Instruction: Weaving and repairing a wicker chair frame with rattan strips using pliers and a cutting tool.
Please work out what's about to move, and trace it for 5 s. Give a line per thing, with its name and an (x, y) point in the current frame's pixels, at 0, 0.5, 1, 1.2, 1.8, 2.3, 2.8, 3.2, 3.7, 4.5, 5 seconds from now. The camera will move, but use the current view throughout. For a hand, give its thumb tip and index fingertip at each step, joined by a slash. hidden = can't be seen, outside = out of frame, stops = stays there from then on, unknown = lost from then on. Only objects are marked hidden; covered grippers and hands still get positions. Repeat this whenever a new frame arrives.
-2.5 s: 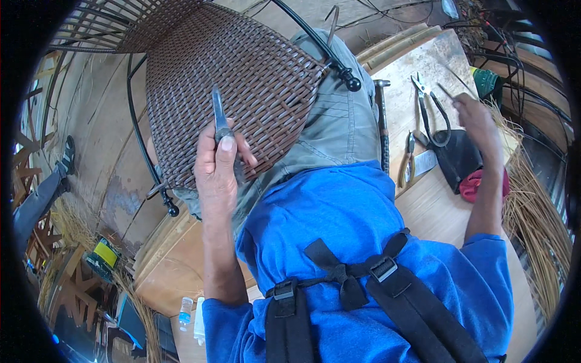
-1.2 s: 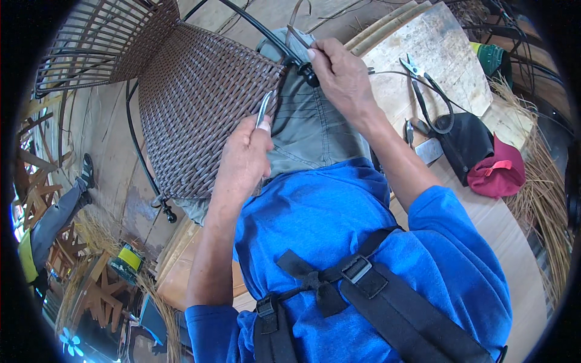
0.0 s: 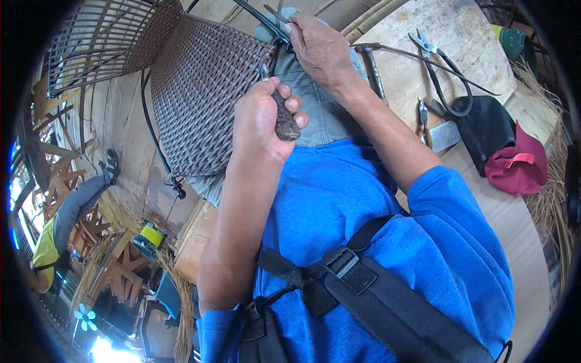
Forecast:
brown wicker chair with black metal frame: (192, 73) (198, 66) (196, 68) (195, 64) (197, 65) (185, 68) (186, 62) (185, 63) (188, 61) (188, 63) (184, 67)
small knife with dark handle: (277, 103) (286, 99) (282, 107) (268, 106) (274, 73) (268, 72) (263, 106) (244, 109) (257, 72) stops
long brown rattan strip: (381, 46) (382, 46) (386, 53) (389, 54) (397, 91) (362, 61) (338, 49) (275, 49) (275, 52) stops
left hand: (275, 80)/(280, 82) (281, 79)/(284, 80) (278, 76)/(282, 80) (271, 78)/(275, 81) (297, 69)/(311, 69) (290, 71)/(306, 68) (267, 81)/(284, 89) (260, 84)/(263, 98) (259, 76)/(243, 89) (264, 79)/(248, 90) (263, 81)/(249, 90)
right hand: (290, 29)/(294, 24) (286, 31)/(292, 27) (285, 30)/(290, 26) (282, 33)/(288, 30) (311, 94)/(308, 79) (289, 81)/(290, 71) (276, 80)/(275, 65) (291, 41)/(290, 35) (283, 41)/(289, 38) (291, 43)/(292, 42) (290, 48)/(290, 45)

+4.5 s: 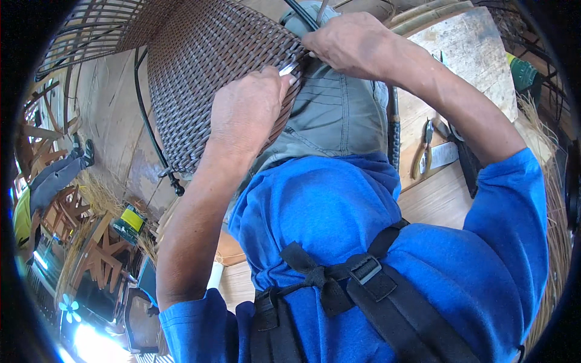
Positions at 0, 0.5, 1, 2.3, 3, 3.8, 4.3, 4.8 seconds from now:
brown wicker chair with black metal frame: (198, 50) (192, 54) (202, 53) (217, 40) (218, 38) (224, 36) stops
small knife with dark handle: (284, 73) (284, 74) (287, 88) (262, 83) (274, 77) (287, 74) (283, 68) (280, 82)
left hand: (287, 82)/(265, 90) (285, 84)/(267, 91) (277, 111)/(265, 112) (260, 90)/(245, 102) (263, 82)/(247, 95) (264, 85)/(258, 87) (260, 78)/(252, 82) (273, 89)/(258, 94)
right hand: (323, 46)/(321, 44) (323, 54)/(321, 49) (320, 54)/(317, 51) (311, 56)/(308, 49) (313, 53)/(311, 48) stops

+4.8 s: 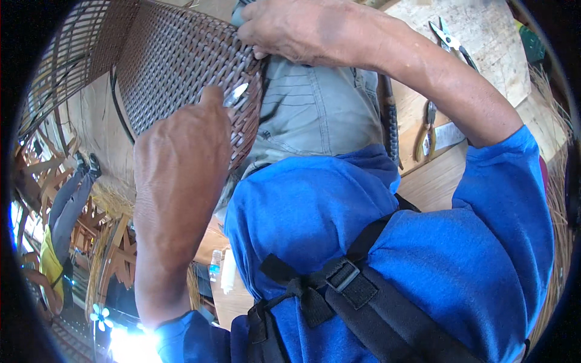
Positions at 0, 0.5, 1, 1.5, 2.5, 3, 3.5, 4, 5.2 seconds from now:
brown wicker chair with black metal frame: (162, 59) (160, 63) (160, 61) (156, 61) (144, 69) (152, 75) (149, 86) (150, 88) (146, 97)
small knife with dark handle: (232, 97) (235, 83) (240, 78) (239, 77) (235, 81) (248, 81) (216, 115) (225, 119) hidden
long brown rattan strip: hidden hidden hidden hidden hidden hidden (268, 51) (246, 69) (244, 78)
left hand: (224, 109)/(212, 116) (220, 99)/(214, 95) (220, 97)/(214, 100) (217, 92)/(218, 89) (216, 97)/(212, 99) (236, 92)/(226, 84) (233, 98)/(219, 114) (227, 136)/(222, 139) (222, 115)/(222, 117)
right hand: (268, 46)/(269, 42) (268, 45)/(270, 41) (269, 46)/(270, 40) (268, 48)/(269, 41) (269, 56)/(266, 49) (275, 47)/(274, 42) (285, 34)/(286, 31) (215, 46)/(219, 32) (255, 68)/(265, 54)

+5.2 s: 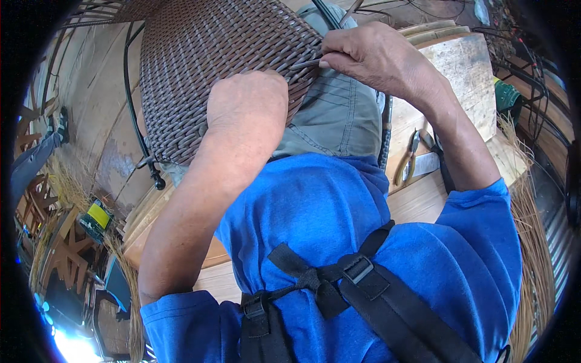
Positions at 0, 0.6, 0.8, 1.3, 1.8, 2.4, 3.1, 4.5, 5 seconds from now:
brown wicker chair with black metal frame: (207, 38) (198, 42) (194, 44) (194, 45) (196, 42) (199, 44) (206, 40) (194, 44) (195, 44)
left hand: (268, 90)/(262, 94) (274, 87)/(263, 94) (276, 88)/(264, 95) (278, 88)/(267, 93) (277, 90)/(266, 97) (276, 90)/(268, 98) (281, 88)/(270, 95) (284, 85)/(274, 92) (281, 90)/(269, 99)
right hand: (327, 59)/(332, 53) (322, 63)/(323, 59) (323, 64)/(326, 62) (321, 63)/(324, 64) (310, 59)/(322, 51) (311, 63)/(319, 55) (305, 62)/(320, 57) (313, 58)/(325, 53) (314, 64)/(323, 61)

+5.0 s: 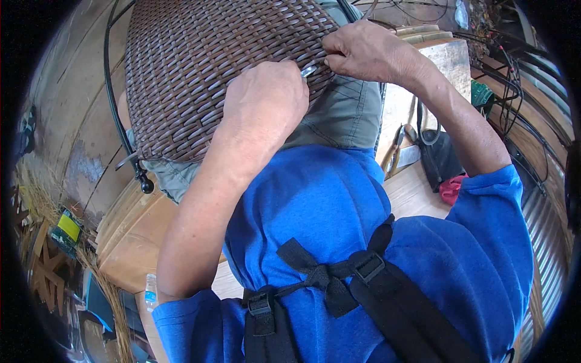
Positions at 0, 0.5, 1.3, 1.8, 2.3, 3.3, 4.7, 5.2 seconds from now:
brown wicker chair with black metal frame: (203, 20) (205, 23) (212, 21) (211, 20) (217, 21) (207, 8) (222, 20) (216, 14)
small knife with dark handle: (305, 73) (303, 74) (302, 73) hidden hidden (200, 128) (138, 213) (71, 240)
long brown rattan strip: (321, 60) (316, 61) (314, 62) (310, 55) (315, 68) (315, 70) (240, 106) (266, 102)
left hand: (298, 79)/(281, 87) (292, 81)/(281, 88) (298, 74)/(284, 79) (311, 62)/(276, 71) (211, 133)/(191, 143) (256, 157)/(247, 169) (130, 191)/(139, 205) (58, 214)/(60, 196)
right hand: (332, 57)/(337, 55) (327, 55)/(334, 54) (330, 56)/(341, 55) (320, 51)/(337, 50) (424, 41)/(408, 51) (408, 24)/(398, 24) (411, 31)/(401, 25) (410, 33)/(400, 27)

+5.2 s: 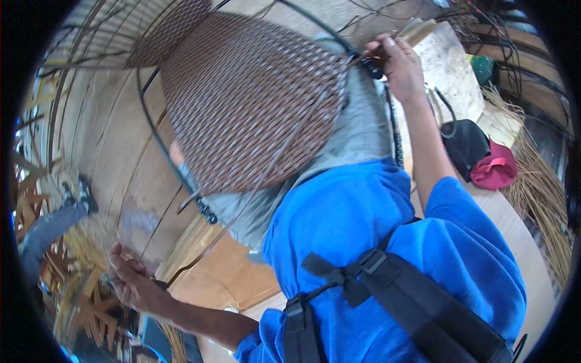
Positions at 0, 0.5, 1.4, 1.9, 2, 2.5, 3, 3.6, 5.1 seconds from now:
brown wicker chair with black metal frame: (227, 77) (256, 50) (258, 44) (252, 47) (242, 54) (236, 59) (236, 57) (238, 55) (235, 66)
small knife with dark handle: (136, 274) (299, 131) (304, 111) (351, 92) (351, 86) (351, 85) (344, 86) (344, 101) hidden
long brown rattan strip: (286, 145) (335, 99) (355, 62) (372, 43) (366, 49) (355, 74) (354, 68) (354, 77) (328, 133)
left hand: (123, 253)/(124, 240) (299, 135)/(287, 132) (332, 115)/(329, 125) (354, 92)/(341, 100) (357, 88)/(342, 96) (359, 89)/(345, 92) (355, 89)/(343, 92) (351, 99)/(341, 99) (282, 222)/(274, 226)
right hand: (390, 40)/(380, 38) (380, 22)/(365, 35) (380, 21)/(369, 40) (418, 4)/(411, 12) (412, 5)/(405, 9) (347, 58)/(349, 60) (353, 47)/(349, 60) (363, 18)/(351, 23) (398, 52)/(395, 56)

